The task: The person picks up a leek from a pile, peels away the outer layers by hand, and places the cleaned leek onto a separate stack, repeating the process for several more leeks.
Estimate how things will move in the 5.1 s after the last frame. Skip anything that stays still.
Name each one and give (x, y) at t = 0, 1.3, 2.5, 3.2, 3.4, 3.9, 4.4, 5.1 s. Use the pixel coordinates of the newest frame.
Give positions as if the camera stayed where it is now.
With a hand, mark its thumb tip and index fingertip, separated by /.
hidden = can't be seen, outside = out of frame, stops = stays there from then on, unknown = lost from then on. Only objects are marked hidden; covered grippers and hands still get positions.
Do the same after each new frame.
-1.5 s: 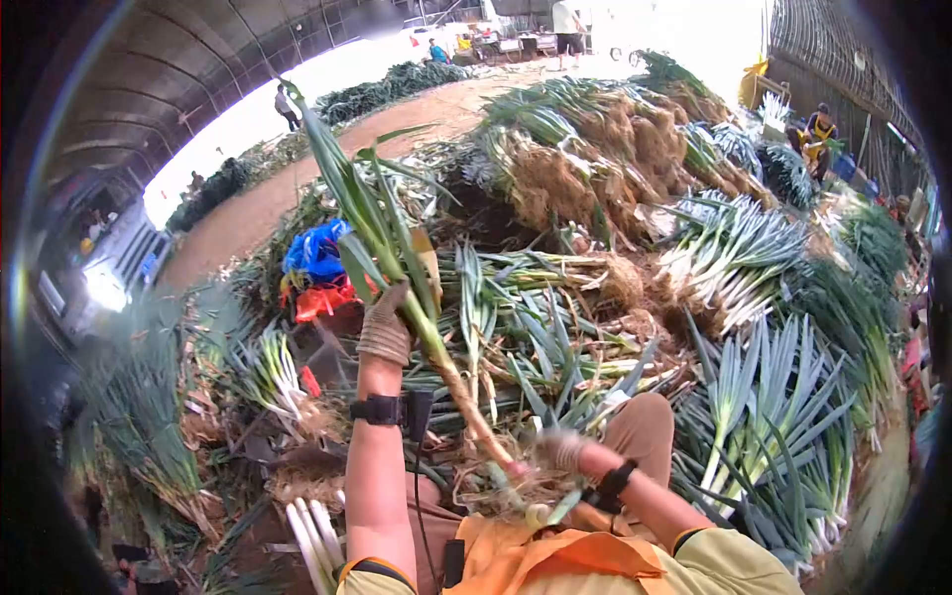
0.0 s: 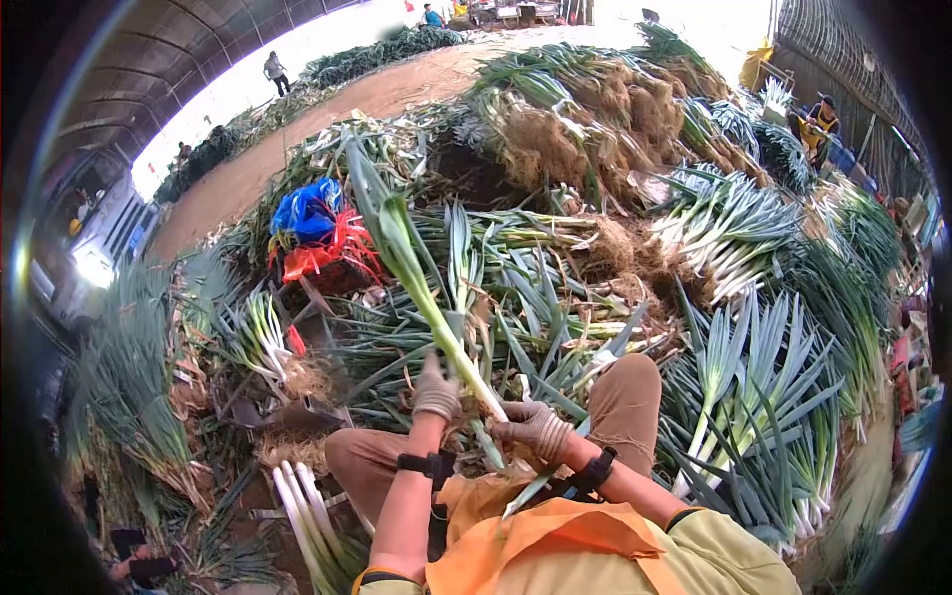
long leek with green leaves: (433, 315) (428, 335) (433, 299) (418, 333) (425, 329) (435, 324) (450, 315) (354, 347)
left hand: (448, 360)/(435, 347) (426, 340)/(441, 336) (458, 352)/(462, 343) (427, 356)/(449, 350) (458, 366)/(440, 388) (459, 360)/(465, 371) (479, 404)/(480, 407) (366, 332)/(380, 306)
right hand: (491, 429)/(484, 421) (489, 426)/(483, 416) (502, 428)/(486, 427) (487, 441)/(476, 427) (487, 438)/(490, 424) (485, 434)/(497, 425) (488, 430)/(502, 425) (464, 442)/(455, 426)

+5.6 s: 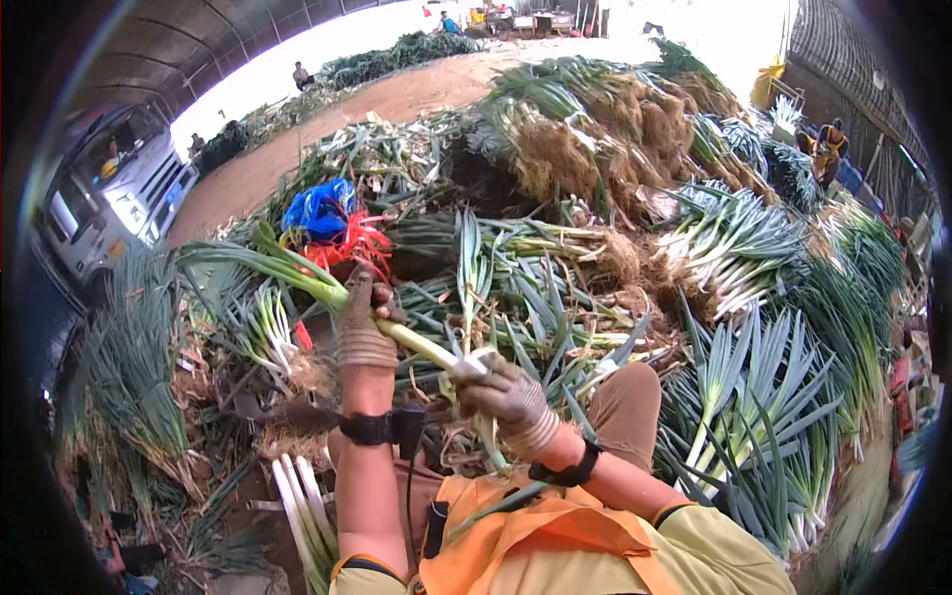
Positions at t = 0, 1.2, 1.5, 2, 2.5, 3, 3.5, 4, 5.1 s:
long leek with green leaves: (364, 309) (378, 316) (358, 321) (316, 341) (385, 339) (735, 212) hidden hidden hidden
thick leek with green leaves: (469, 305) (469, 305) (469, 305) (469, 305) (469, 305) (469, 305) (467, 311) (475, 328) (408, 316)
left hand: (365, 276)/(367, 272) (356, 267)/(370, 255) (323, 270)/(331, 266) (284, 303)/(286, 315) (341, 273)/(349, 274) (560, 344)/(561, 324) (458, 397)/(461, 391) (441, 365)/(446, 365) (411, 320)/(434, 316)
right hand: (474, 410)/(463, 395) (489, 407)/(475, 410) (557, 443)/(547, 455) (681, 418)/(668, 427) (494, 434)/(489, 403) (717, 242)/(704, 237) (490, 348)/(490, 352) (478, 398)/(486, 399) (493, 455)/(488, 448)

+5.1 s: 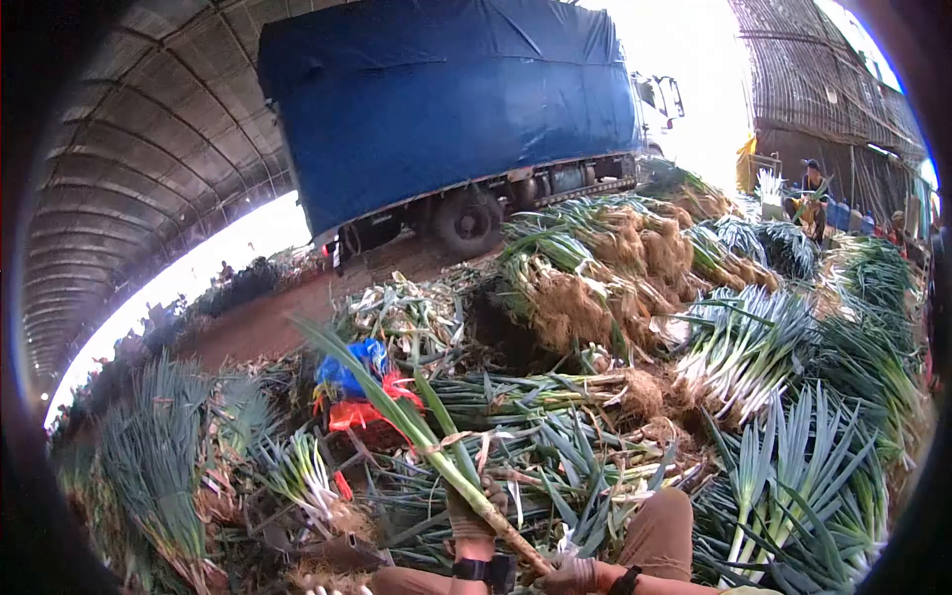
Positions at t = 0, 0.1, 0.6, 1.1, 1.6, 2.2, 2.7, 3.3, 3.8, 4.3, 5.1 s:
thick leek with green leaves: (451, 473) (448, 466) (465, 477) (502, 506) (501, 525) (501, 512) (490, 520) (404, 474) (419, 465) (422, 489) (383, 531)
left hand: (457, 478)/(477, 475) (459, 481)/(477, 480) (539, 572)/(532, 570) (491, 520)/(500, 522) (509, 533)/(503, 532) (544, 557)/(548, 551) (489, 511)/(496, 520) (387, 436)/(396, 437) (403, 441)/(397, 436) (399, 478)/(401, 471) (369, 504)/(375, 508)
right hand: (536, 584)/(531, 579) (543, 585)/(538, 582) (547, 571)/(538, 572) (549, 571)/(549, 570) (544, 582)/(543, 578) (550, 568)/(543, 567) (543, 582)/(555, 575) (540, 537)/(531, 514) (516, 485)/(510, 479) (543, 483)/(538, 466) (493, 510)/(484, 500)

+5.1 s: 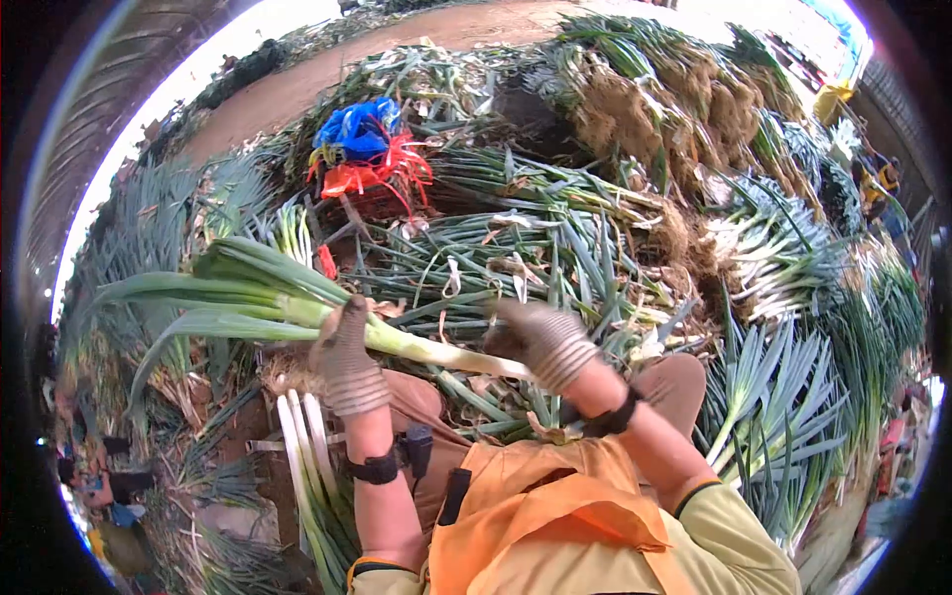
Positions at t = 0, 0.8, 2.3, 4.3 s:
thick leek with green leaves: (364, 330) (401, 340) (494, 324) (418, 298)
left hand: (348, 301)/(357, 304) (374, 302)/(384, 296) (493, 292)/(504, 298) (364, 290)/(404, 269)
right hand: (514, 323)/(505, 307) (587, 357)/(581, 343) (522, 377)/(519, 351) (505, 395)/(508, 350)

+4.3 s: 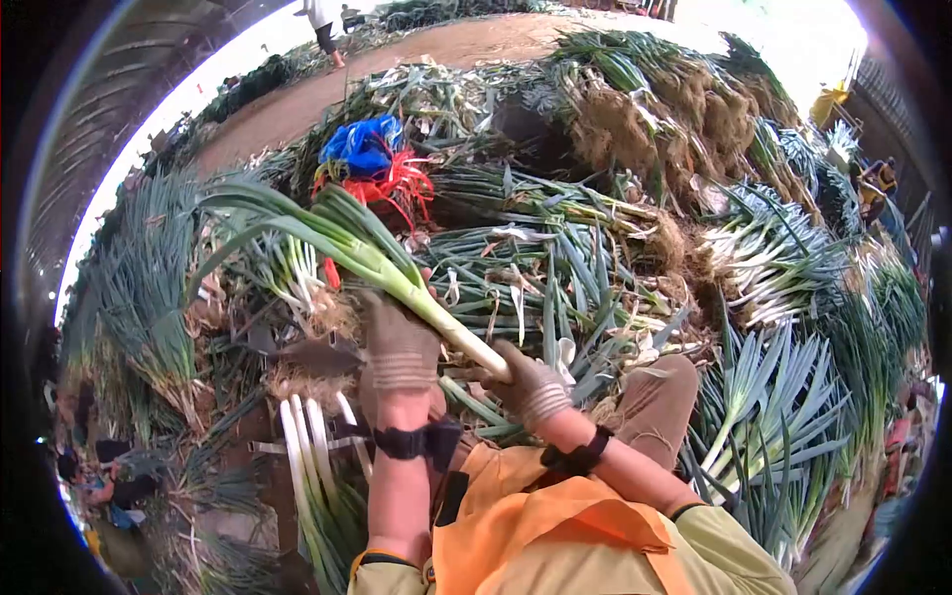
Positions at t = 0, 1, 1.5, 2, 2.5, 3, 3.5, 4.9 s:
thick leek with green leaves: (414, 297) (393, 297) (410, 330) (415, 314) (438, 320) (446, 309) (470, 317) (338, 336)
left hand: (364, 288)/(400, 270) (454, 347)/(472, 325) (424, 360)/(424, 336) (418, 368)/(433, 330) (429, 368)/(446, 345) (469, 367)/(478, 355) (493, 383)/(493, 367) (297, 288)/(308, 265)
right hand: (496, 391)/(499, 348) (506, 405)/(501, 374) (488, 429)/(491, 409) (491, 435)/(492, 417) (508, 445)/(501, 423) (521, 454)/(517, 439) (524, 452)/(518, 430) (536, 387)/(535, 379)

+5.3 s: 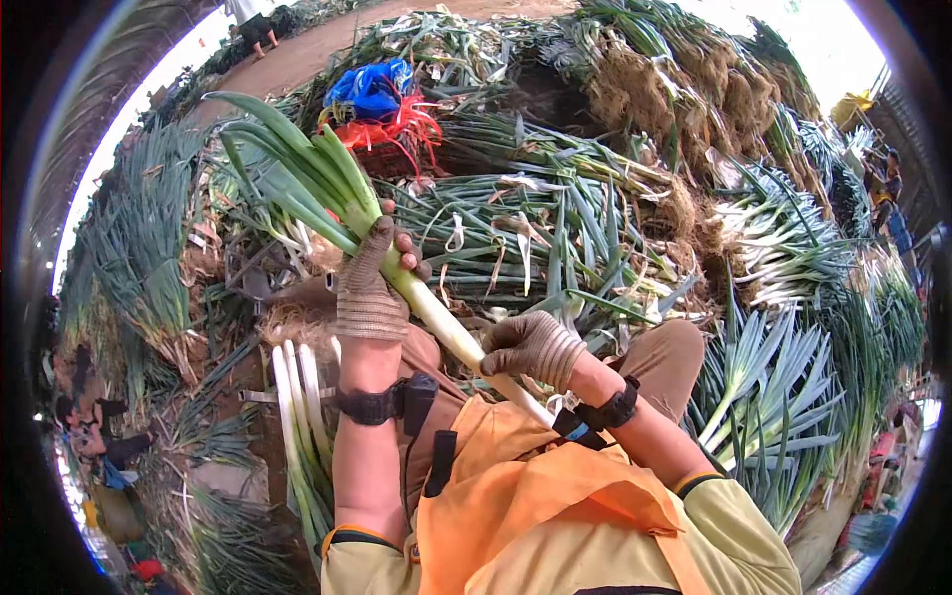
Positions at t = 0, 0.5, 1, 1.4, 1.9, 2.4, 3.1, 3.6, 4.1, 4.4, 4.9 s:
thick leek with green leaves: (402, 280) (429, 277) (414, 260) (319, 227) (347, 280) (362, 271) (308, 219) (313, 209) (738, 421) (772, 519) hidden
left hand: (382, 229)/(388, 206) (415, 224)/(414, 206) (394, 198)/(394, 194) (281, 157)/(281, 170) (323, 214)/(320, 222) (327, 201)/(338, 193) (233, 157)/(242, 168) (303, 225)/(296, 217) (747, 378)/(754, 361) (671, 374)/(674, 365) (520, 307)/(518, 302)
right hand: (486, 364)/(488, 354) (498, 364)/(502, 348) (532, 402)/(524, 394) (599, 378)/(600, 375) (463, 395)/(471, 393) (491, 368)/(489, 365) (560, 349)/(573, 337) (752, 349)/(746, 337) (740, 392)/(735, 381) (773, 543)/(784, 537) (741, 327)/(747, 317)

